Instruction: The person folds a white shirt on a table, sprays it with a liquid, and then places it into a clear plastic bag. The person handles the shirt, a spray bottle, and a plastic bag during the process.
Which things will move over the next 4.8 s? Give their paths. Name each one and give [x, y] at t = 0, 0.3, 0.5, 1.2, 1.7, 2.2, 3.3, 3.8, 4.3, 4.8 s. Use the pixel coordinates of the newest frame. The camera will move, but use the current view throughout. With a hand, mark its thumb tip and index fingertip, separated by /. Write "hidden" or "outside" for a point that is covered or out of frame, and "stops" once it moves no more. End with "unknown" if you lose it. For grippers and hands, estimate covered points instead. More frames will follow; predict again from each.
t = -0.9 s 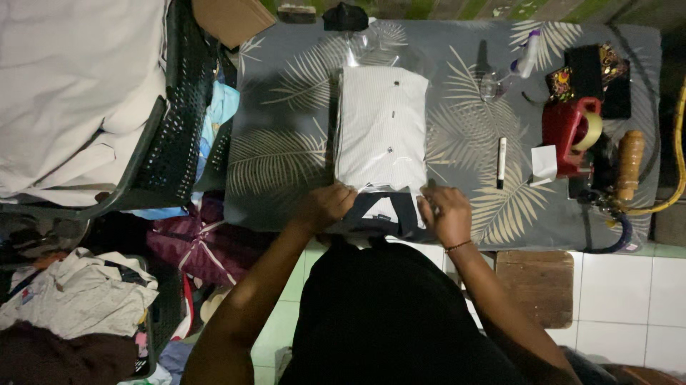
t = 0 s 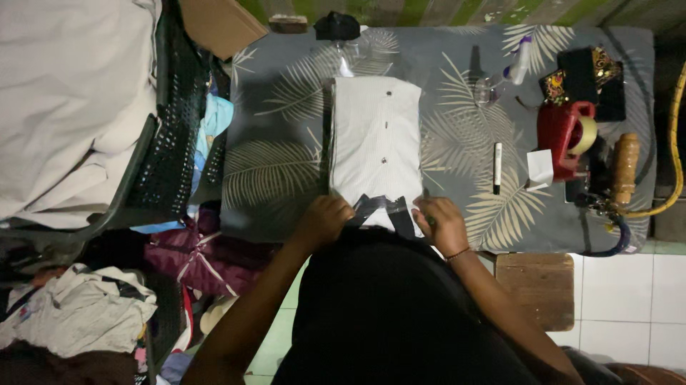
clear plastic bag: [375, 126] [375, 126] [376, 127] [374, 138] [383, 150] [378, 158] [376, 157] [376, 154] [373, 158] [376, 160]
left hand: [345, 216]/[350, 212] [345, 218]/[347, 215] [344, 220]/[347, 217] [325, 114]/[345, 121] [338, 155]/[351, 158] [329, 144]/[345, 149] [328, 187]/[330, 180] [325, 204]/[326, 191] [324, 213]/[319, 200] [324, 224]/[324, 221]
right hand: [416, 209]/[419, 204] [418, 209]/[422, 209] [418, 218]/[425, 218] [424, 117]/[404, 125] [426, 161]/[414, 170] [439, 153]/[418, 162] [428, 189]/[424, 182] [422, 222]/[424, 196] [424, 216]/[428, 214] [426, 229]/[430, 227]

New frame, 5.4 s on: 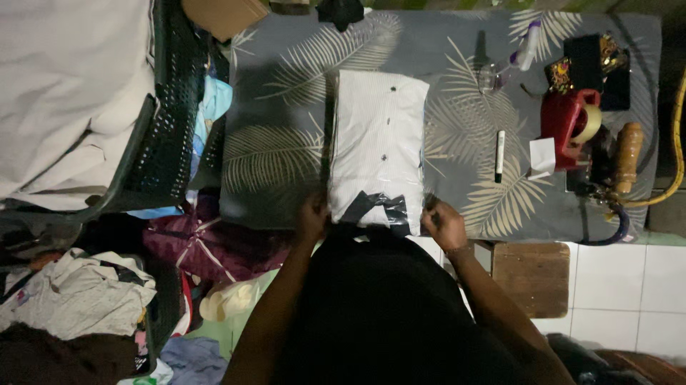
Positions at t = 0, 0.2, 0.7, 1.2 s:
left hand: [327, 205]/[324, 194] [329, 204]/[329, 193] [332, 205]/[328, 194] [333, 214]/[336, 214]
right hand: [426, 213]/[433, 213] [428, 206]/[432, 205] [429, 203]/[430, 199] [425, 221]/[426, 217]

